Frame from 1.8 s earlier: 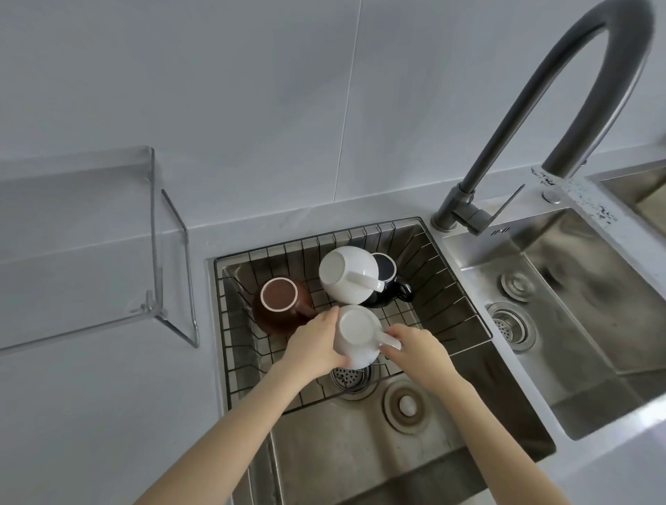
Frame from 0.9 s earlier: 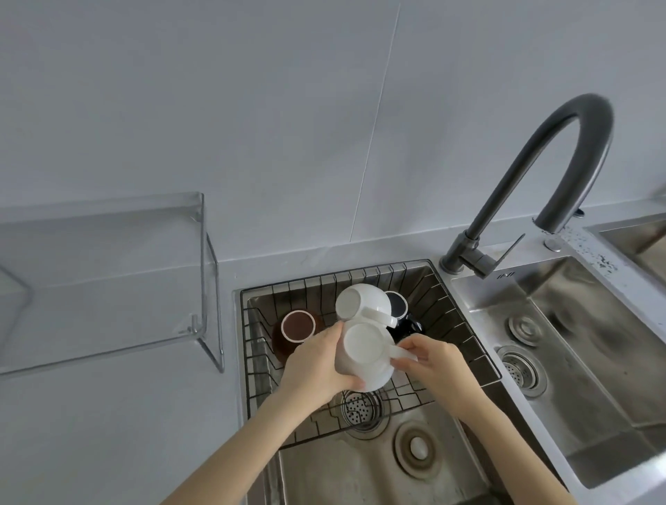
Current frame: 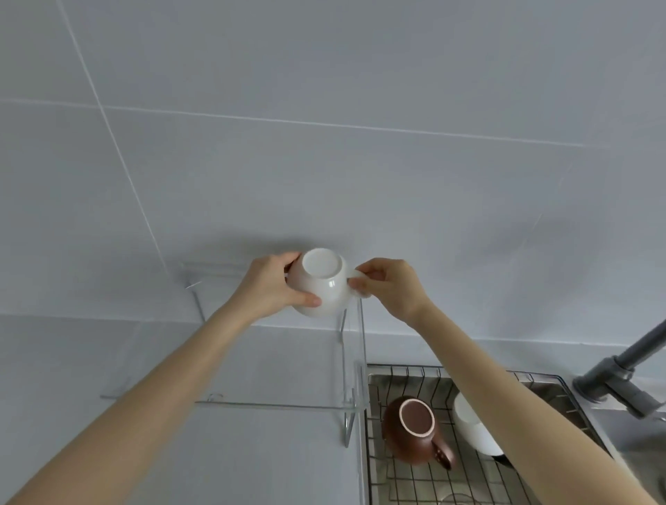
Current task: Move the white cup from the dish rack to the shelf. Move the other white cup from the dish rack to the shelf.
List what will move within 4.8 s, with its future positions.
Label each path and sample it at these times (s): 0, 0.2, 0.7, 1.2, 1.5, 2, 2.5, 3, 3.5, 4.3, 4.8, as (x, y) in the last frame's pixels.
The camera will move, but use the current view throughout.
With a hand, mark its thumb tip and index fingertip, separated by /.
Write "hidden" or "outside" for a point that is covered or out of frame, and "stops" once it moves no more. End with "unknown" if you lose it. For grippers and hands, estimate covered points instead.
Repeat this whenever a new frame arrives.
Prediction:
white cup: (321, 282) (314, 290) (310, 295) stops
white cup: (476, 425) (476, 425) (476, 425) (476, 425) (476, 425) (487, 419) (491, 411) (422, 306) (214, 272) (199, 283) (200, 290)
left hand: (322, 307)/(315, 266) (316, 310)/(311, 275) (314, 314)/(308, 280) (367, 302)/(352, 247) (497, 429)/(484, 371) (480, 445)/(461, 386) (492, 429)/(481, 382) (439, 354)/(410, 259) (218, 309)/(202, 243) (201, 303)/(193, 261) (204, 310)/(196, 271)
right hand: (351, 282)/(352, 279) (345, 286)/(342, 282) (342, 292)/(350, 294) (429, 291)/(423, 282) (528, 388)/(522, 371) (502, 439)/(507, 433) (523, 422)/(523, 423) (470, 326)/(472, 323) (247, 279)/(248, 276) (223, 286)/(225, 285) (225, 288)/(226, 283)

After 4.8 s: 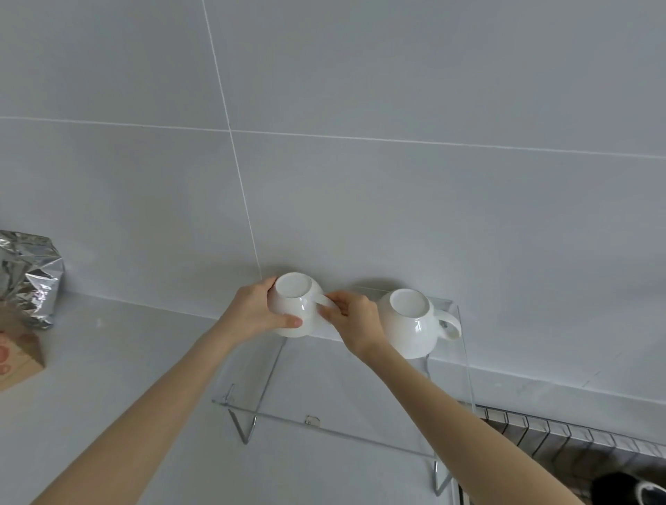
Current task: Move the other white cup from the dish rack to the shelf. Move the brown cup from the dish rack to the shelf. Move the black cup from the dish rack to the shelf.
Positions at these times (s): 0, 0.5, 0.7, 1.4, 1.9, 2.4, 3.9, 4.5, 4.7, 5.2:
brown cup: (513, 490) (513, 490) (513, 490) (516, 489) (584, 454) (448, 355) (288, 354) (271, 353) stops
black cup: (628, 491) (628, 491) (628, 491) (628, 491) (628, 491) (628, 491) (628, 491) (628, 491) (628, 491) outside
left hand: (301, 327)/(293, 285) (483, 387)/(482, 315) (587, 494)/(585, 413) outside/(507, 442) (615, 504)/(577, 407) (491, 427)/(450, 308) (294, 398)/(270, 335) outside/(635, 454) outside/(629, 488) outside/(636, 491)
right hand: (322, 306)/(321, 300) (497, 337)/(488, 306) (592, 427)/(574, 406) outside outside/(640, 492) (521, 418)/(522, 425) (321, 381)/(325, 357) outside outside outside

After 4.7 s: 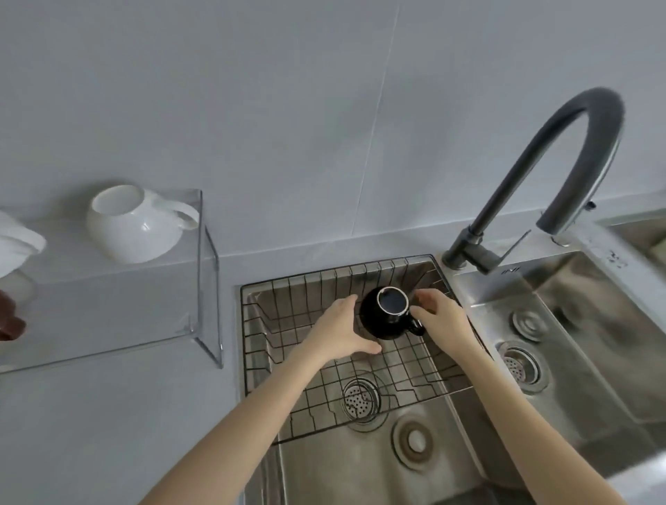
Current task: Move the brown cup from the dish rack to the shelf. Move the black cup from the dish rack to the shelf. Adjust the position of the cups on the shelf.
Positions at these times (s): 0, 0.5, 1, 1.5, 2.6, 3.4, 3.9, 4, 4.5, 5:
brown cup: (7, 318) (7, 318) (7, 318) (7, 318) (7, 318) (7, 318) (7, 318) (7, 318) outside outside
black cup: (387, 312) (391, 310) (362, 267) (118, 234) (104, 298) (103, 303) (99, 304) (93, 303) stops
left hand: (384, 349)/(360, 296) (394, 334)/(380, 296) (367, 297)/(344, 241) (130, 277)/(97, 211) (97, 338)/(102, 285) (95, 327)/(100, 280) (96, 326)/(91, 260) (28, 309)/outside outside outside
right hand: (411, 309)/(415, 292) (413, 323)/(414, 318) (391, 283)/(392, 274) (179, 245)/(178, 238) (150, 305)/(152, 286) (178, 280)/(165, 265) (161, 284)/(158, 266) (127, 279)/(133, 240) outside (3, 300)/outside

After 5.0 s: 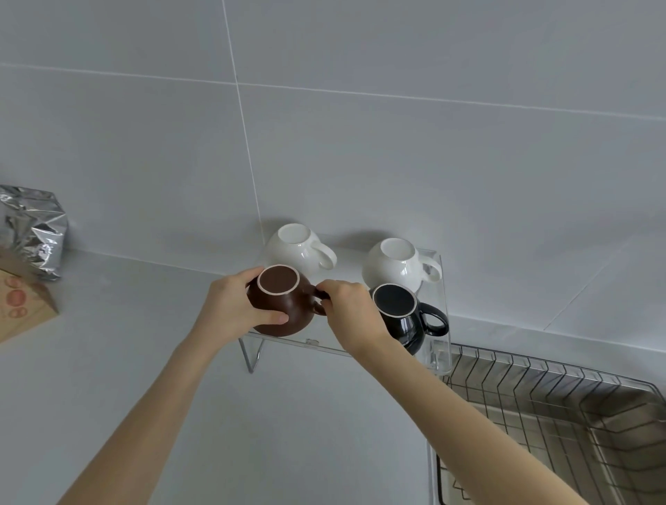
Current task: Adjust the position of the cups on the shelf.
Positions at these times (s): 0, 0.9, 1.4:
left hand: (285, 322)/(278, 273) (405, 270)/(385, 243) (402, 273)/(389, 255)
right hand: (331, 297)/(323, 300) (432, 275)/(428, 261) (427, 274)/(423, 269)

